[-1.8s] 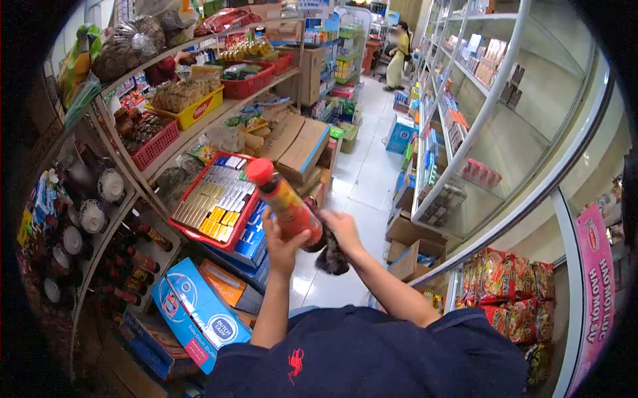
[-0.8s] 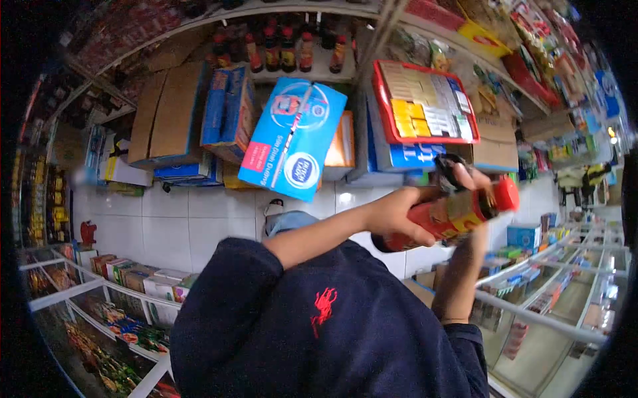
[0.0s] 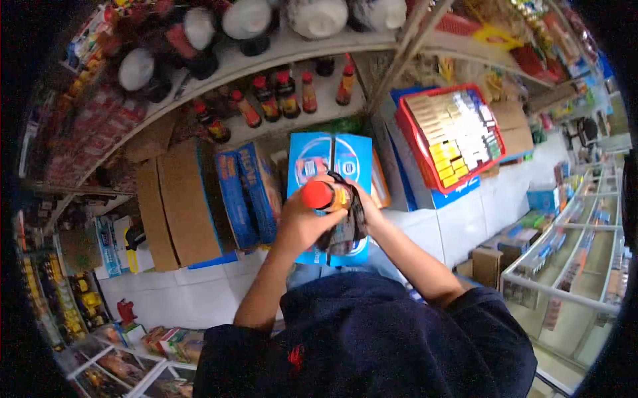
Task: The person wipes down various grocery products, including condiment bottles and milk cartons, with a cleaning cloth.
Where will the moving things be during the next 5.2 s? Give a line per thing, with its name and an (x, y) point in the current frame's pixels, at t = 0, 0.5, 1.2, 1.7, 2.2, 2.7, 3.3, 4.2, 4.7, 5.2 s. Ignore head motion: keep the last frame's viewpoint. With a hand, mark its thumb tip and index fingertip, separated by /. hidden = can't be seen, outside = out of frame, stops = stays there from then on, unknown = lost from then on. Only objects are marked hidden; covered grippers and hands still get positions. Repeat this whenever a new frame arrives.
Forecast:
red-capped sauce bottle: (325, 195) (328, 100) (326, 87) stops
red-capped sauce bottle: (246, 109) (246, 109) (246, 109) (246, 109) (246, 109) (246, 109) (246, 109) (251, 118) (380, 209) (454, 253)
dark patterned cleaning cloth: (345, 221) (384, 225) (395, 204) (383, 182) (308, 193) (313, 201) (309, 204) (301, 242) (320, 275) (407, 260)
left hand: (345, 214)/(329, 184) (342, 108)/(334, 103) (327, 89)/(320, 85) (353, 114)/(345, 110) (318, 208)/(311, 192) (317, 218)/(317, 207) (317, 225)/(312, 209) (306, 257)/(288, 251) (329, 271)/(316, 271) (415, 255)/(408, 243)
right hand: (348, 181)/(330, 189) (381, 201)/(376, 214) (389, 196)/(391, 208) (388, 165)/(379, 170) (356, 108)/(341, 125) (463, 99)/(453, 114) (240, 117)/(242, 115) (250, 119)/(251, 106) (381, 202)/(378, 185) (456, 264)/(451, 245)

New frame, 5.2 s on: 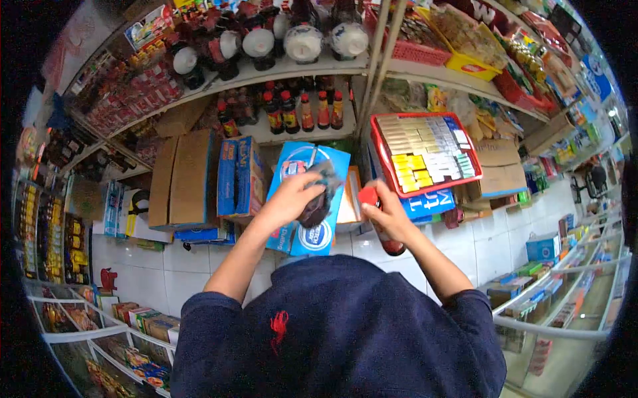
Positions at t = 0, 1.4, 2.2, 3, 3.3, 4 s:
red-capped sauce bottle: (382, 221) (451, 213) (468, 243) (444, 236) (429, 233) (452, 262)
dark patterned cleaning cloth: (319, 197) (421, 227) (443, 224) (381, 220) (403, 227) (405, 235)
left hand: (323, 189)/(323, 185) (441, 209)/(445, 193) (456, 223)/(457, 217) (377, 184)/(390, 211) (411, 203)/(409, 205) (420, 210)/(428, 217)
right hand: (362, 205)/(365, 196) (479, 209)/(455, 203) (502, 257)/(478, 236) (521, 232)/(508, 224) (442, 231)/(439, 229) (472, 284)/(476, 269)

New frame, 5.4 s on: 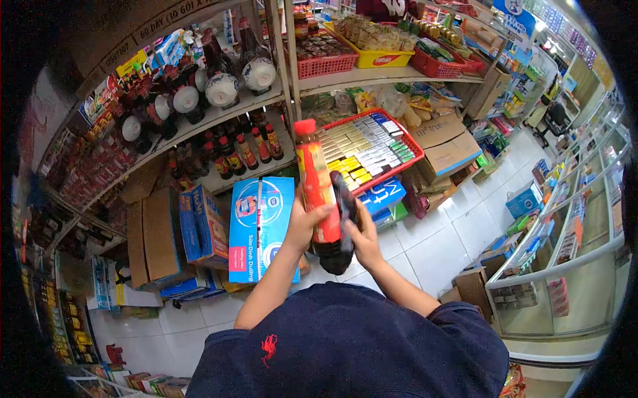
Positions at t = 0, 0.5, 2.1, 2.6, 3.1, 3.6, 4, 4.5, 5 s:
red-capped sauce bottle: (318, 189) (336, 194) (212, 192) (188, 154) (201, 170) (205, 175) (205, 168) (205, 168) hidden
dark patterned cleaning cloth: (342, 229) (336, 210) (259, 245) (276, 233) (280, 244) (284, 246) (304, 235) (396, 206) (445, 156)
left hand: (331, 205)/(323, 184) (323, 192)/(341, 192) (219, 196)/(212, 190) (194, 158)/(187, 153) (203, 169)/(205, 167) (198, 170)/(204, 170) (198, 169)/(200, 172) (369, 212)/(369, 196) (438, 149)/(434, 140)
right hand: (348, 223)/(350, 196) (337, 216)/(342, 203) (258, 224)/(251, 226) (288, 212)/(281, 214) (298, 230)/(292, 232) (299, 233)/(294, 234) (319, 220)/(315, 219) (413, 200)/(405, 191) (450, 158)/(452, 139)

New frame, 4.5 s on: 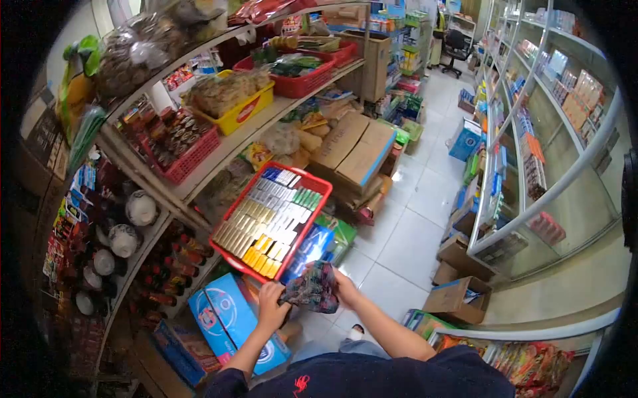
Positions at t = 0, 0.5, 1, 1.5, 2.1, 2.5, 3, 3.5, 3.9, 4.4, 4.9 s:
dark patterned cleaning cloth: (312, 288) (338, 205) (400, 141) (447, 105) (447, 79) (432, 59) (426, 49) (424, 38) (432, 43) (431, 46) (426, 43)
orange juice carton with green top: hidden hidden hidden (380, 28) (380, 28) (380, 28) (381, 23) (411, 59) (412, 58) (415, 64) (419, 69)
left hand: (290, 304)/(283, 288) (327, 200)/(320, 190) (395, 136)/(386, 131) (438, 97)/(438, 98) (416, 57)/(414, 57) (398, 23)/(395, 19) (401, 16)/(397, 11) (419, 38)/(413, 38) (421, 38)/(416, 39) (420, 43)/(414, 45) (424, 48)/(420, 50)
right hand: (323, 277)/(312, 269) (342, 209)/(338, 178) (408, 136)/(403, 133) (446, 103)/(445, 103) (447, 77)/(445, 78) (431, 58)/(430, 58) (427, 49)/(423, 47) (427, 41)/(423, 34) (433, 45)/(430, 40) (435, 51)/(429, 45) (428, 47)/(424, 41)

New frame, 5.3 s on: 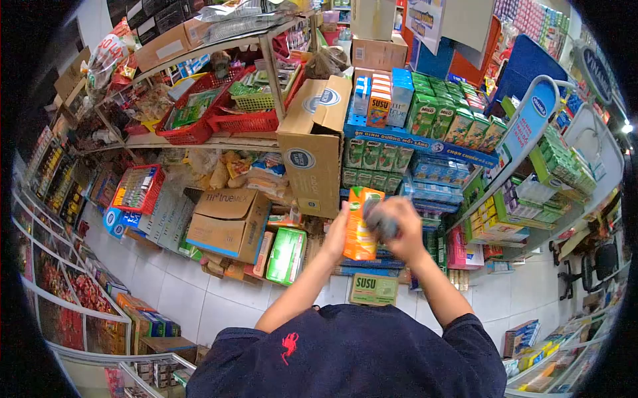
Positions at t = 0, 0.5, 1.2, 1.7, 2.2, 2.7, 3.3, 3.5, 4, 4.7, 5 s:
dark patterned cleaning cloth: (380, 221) (340, 256) (336, 236) (342, 234) (360, 219) (379, 245) (411, 279) (431, 282) (449, 290) (441, 280) (394, 229)
orange juice carton with green top: (362, 223) (348, 217) (338, 215) (341, 219) (345, 235) (341, 224) (373, 175) (364, 132) (403, 108) stops
left hand: (341, 201)/(367, 206) (317, 199)/(344, 195) (297, 217)/(327, 191) (304, 221)/(326, 192) (348, 254)/(338, 210) (345, 246)/(341, 200) (386, 187)/(370, 154) (375, 133)/(359, 106) (392, 100)/(416, 86) (395, 89)/(415, 77) (390, 250)/(383, 223)
right hand: (377, 236)/(377, 218) (354, 264)/(337, 247) (356, 240)/(336, 219) (357, 246)/(337, 233) (367, 231)/(354, 206) (377, 229)/(372, 226) (414, 281)/(415, 263) (433, 283)/(432, 269) (454, 289)/(452, 279) (444, 279)/(444, 270) (400, 257)/(406, 230)

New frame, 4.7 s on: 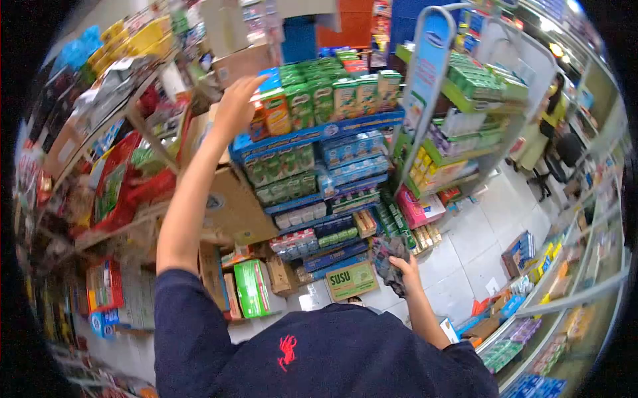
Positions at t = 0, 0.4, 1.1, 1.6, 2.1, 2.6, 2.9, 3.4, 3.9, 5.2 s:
dark patterned cleaning cloth: (390, 261) (314, 235) (246, 304) (245, 281) (264, 245) (307, 244) (304, 257) (313, 259) (331, 263) (315, 261)
green Milo carton pack: (300, 106) (300, 106) (300, 106) (308, 99) (326, 202) (334, 248) (332, 248) (341, 251) (357, 248) (348, 260)
left hand: (252, 98)/(266, 76) (323, 254)/(305, 231) (246, 305)/(234, 294) (240, 281)/(232, 273) (263, 240)/(251, 225) (308, 248)/(302, 232) (310, 253)/(303, 236) (315, 261)/(309, 242) (338, 260)/(334, 236) (320, 264)/(318, 244)
right hand: (391, 259)/(390, 248) (326, 263)/(324, 232) (308, 108)/(292, 85) (317, 112)/(317, 81) (332, 221)/(333, 187) (338, 262)/(332, 236) (336, 263)/(328, 237) (341, 264)/(338, 237) (354, 262)/(358, 234) (350, 278)/(349, 252)

